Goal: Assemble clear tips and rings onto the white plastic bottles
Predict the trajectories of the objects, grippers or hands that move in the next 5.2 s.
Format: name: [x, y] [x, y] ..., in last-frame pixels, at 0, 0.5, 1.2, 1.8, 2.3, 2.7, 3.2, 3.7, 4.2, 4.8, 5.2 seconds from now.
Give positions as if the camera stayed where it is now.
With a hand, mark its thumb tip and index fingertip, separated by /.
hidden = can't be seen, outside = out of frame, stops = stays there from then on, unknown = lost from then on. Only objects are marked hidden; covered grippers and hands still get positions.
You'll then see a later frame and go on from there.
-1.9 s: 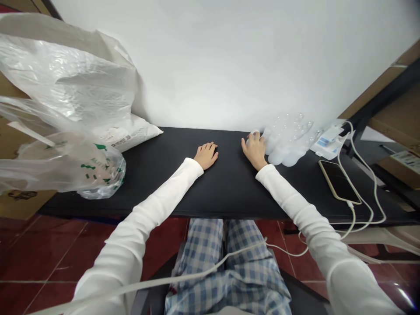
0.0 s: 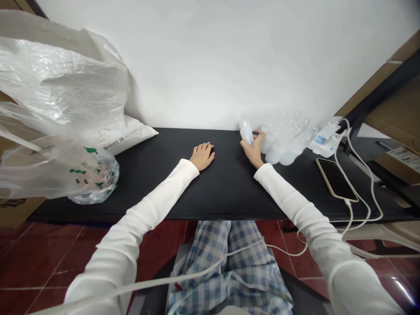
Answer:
white plastic bottle: [246, 132] [250, 133] [251, 135] [251, 135] [251, 135] [251, 135] [250, 133] [230, 144] [213, 145] [215, 147] [208, 144]
left hand: [213, 153]/[214, 147] [213, 153]/[214, 147] [213, 153]/[213, 147] [213, 153]/[213, 147] [213, 154]/[213, 147] [212, 154]/[212, 147] [213, 154]/[213, 147] [224, 160]/[219, 141] [209, 140]/[207, 138] [204, 132]/[204, 147] [195, 129]/[200, 145]
right hand: [242, 141]/[255, 129] [242, 139]/[251, 133] [244, 138]/[252, 123] [229, 151]/[224, 148] [229, 152]/[224, 147] [234, 145]/[228, 140] [247, 137]/[250, 120] [230, 141]/[240, 129] [237, 135]/[233, 142] [226, 147]/[230, 150] [225, 154]/[226, 140]

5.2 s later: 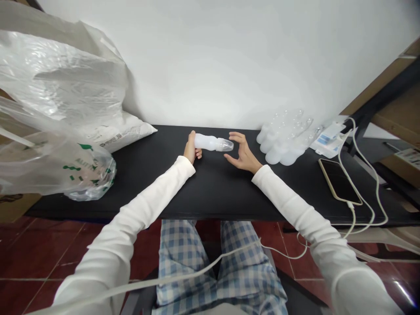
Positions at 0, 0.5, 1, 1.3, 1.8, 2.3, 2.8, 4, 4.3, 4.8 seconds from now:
white plastic bottle: [207, 143] [209, 142] [198, 130] [194, 127] stops
clear dome cap: [228, 145] [235, 145] [238, 143] [238, 147] [240, 147] [233, 149] [226, 150] [224, 149] [226, 143] [225, 148]
translucent plastic ring: [220, 144] [226, 144] [231, 145] [230, 148] [231, 147] [224, 148] [219, 150] [218, 148] [218, 143] [214, 144]
left hand: [194, 127]/[199, 144] [196, 128]/[200, 142] [201, 143]/[194, 132] [200, 137]/[192, 131] [216, 140]/[218, 140] [225, 144]/[219, 151] [222, 142]/[216, 148] [221, 137]/[216, 147] [219, 135]/[214, 144] [212, 134]/[208, 145]
right hand: [224, 154]/[226, 139] [230, 148]/[229, 148] [231, 147]/[234, 139] [229, 147]/[235, 144] [234, 143]/[239, 141] [226, 146]/[232, 149] [227, 152]/[221, 156] [227, 155]/[219, 160] [229, 151]/[222, 142] [229, 151]/[220, 151]

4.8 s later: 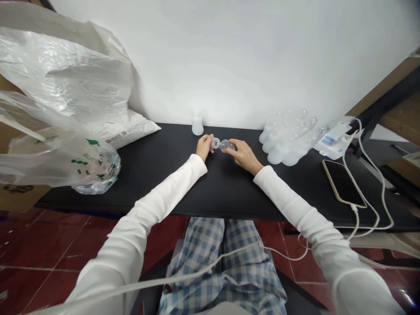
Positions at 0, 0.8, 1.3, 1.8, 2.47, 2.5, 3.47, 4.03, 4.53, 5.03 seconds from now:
white plastic bottle: [279, 151] [279, 151] [279, 151] [279, 151] hidden hidden [256, 149] [234, 145] [219, 141] [219, 139]
clear dome cap: [227, 146] [241, 143] [251, 141] stops
translucent plastic ring: [216, 143] [223, 140] [228, 146] [211, 143] [209, 141] [207, 141] [199, 140] stops
clear silicone tip: [216, 143] [228, 142] [231, 150] [227, 149] [235, 144] [235, 144] [224, 139] hidden hidden hidden
clear dome cap: hidden hidden hidden hidden hidden hidden [267, 133] [254, 139] [243, 144] [240, 143]
translucent plastic ring: hidden hidden hidden hidden hidden hidden hidden [250, 142] [235, 143] [232, 141]
left hand: [215, 132]/[210, 143] [224, 136]/[220, 141] [231, 143]/[230, 143] [210, 132]/[213, 144] [213, 142]/[207, 140] [211, 141]/[205, 140] [226, 148]/[228, 141] [236, 150]/[229, 139] [207, 125]/[211, 137] unknown
right hand: [231, 150]/[222, 150] [235, 142]/[234, 140] [223, 153]/[227, 152] [229, 150]/[225, 152] [263, 129]/[258, 124] [269, 125]/[265, 121] [260, 127]/[263, 129] [258, 130]/[253, 140] [233, 145]/[237, 141] [234, 151]/[235, 146]

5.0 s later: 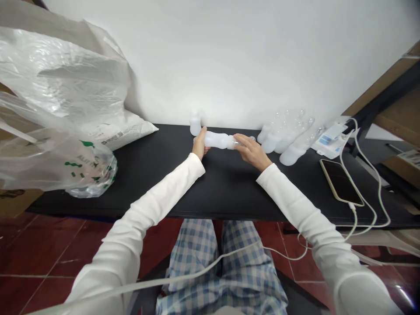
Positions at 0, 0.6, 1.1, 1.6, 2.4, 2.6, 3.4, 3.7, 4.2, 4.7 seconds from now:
white plastic bottle: [217, 140] [216, 142] [227, 144] [219, 143] [180, 119] [182, 120] [188, 123] stops
clear dome cap: [239, 144] [237, 151] [240, 147] [242, 143] [240, 144] [238, 147] [236, 147] [237, 144] [233, 144] [249, 136]
translucent plastic ring: [231, 142] [229, 149] [243, 145] [234, 143] [234, 141] [231, 147] [228, 147] [228, 144] [224, 145] [209, 143]
right hand: [233, 151]/[234, 146] [233, 144]/[236, 139] [250, 132]/[248, 140] [233, 143]/[235, 140] [235, 148]/[234, 140] [230, 151]/[232, 140] [227, 150]/[231, 142] [228, 141]/[234, 143] [224, 142]/[233, 146] [243, 135]/[247, 129]

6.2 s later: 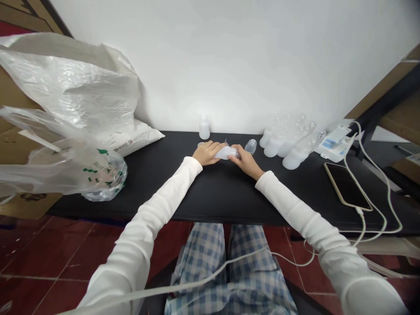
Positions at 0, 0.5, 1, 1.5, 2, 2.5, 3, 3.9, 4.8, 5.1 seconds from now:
white plastic bottle: [222, 152] [220, 152] [220, 152] [219, 147] [220, 147] [185, 130] [190, 132] stops
translucent plastic ring: [233, 152] [231, 152] [232, 151] [230, 148] [231, 151] [233, 149] [229, 154] [226, 151] [219, 154] [218, 152]
left hand: [222, 157]/[225, 145] [219, 157]/[219, 145] [222, 157]/[221, 144] [217, 150]/[219, 138] [217, 151]/[222, 141] [191, 130]/[181, 127] [192, 140]/[184, 132] [227, 145]/[223, 153] [216, 146]/[213, 153] [217, 148]/[216, 146]
right hand: [227, 156]/[228, 148] [227, 160]/[226, 146] [234, 153]/[227, 150] [232, 152]/[233, 151] [231, 152]/[232, 149] [232, 153]/[233, 145] [227, 157]/[229, 150] [229, 152]/[232, 152] [234, 153]/[230, 148] [237, 149]/[236, 140]

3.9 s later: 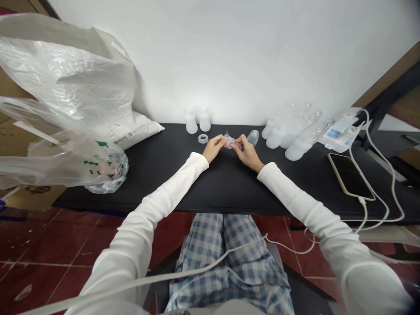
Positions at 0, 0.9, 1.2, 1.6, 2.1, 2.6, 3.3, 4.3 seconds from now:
white plastic bottle: [277, 136] [277, 136] [277, 136] [277, 136] hidden hidden [262, 141] [232, 132]
translucent plastic ring: [228, 142] [221, 146] [219, 144] [215, 140] [210, 136] stops
left hand: [229, 136]/[224, 145] [217, 138]/[214, 146] [219, 140]/[217, 138] [214, 143]/[215, 140] [210, 141]/[212, 136] [209, 141]/[211, 132] [211, 142]/[211, 133] [229, 145]/[225, 125]
right hand: [231, 144]/[233, 144] [236, 144]/[232, 139] [239, 140]/[238, 132] [237, 141]/[236, 133] [273, 125]/[278, 116] [278, 123]/[283, 116] [269, 124]/[269, 126] [236, 136]/[242, 130]

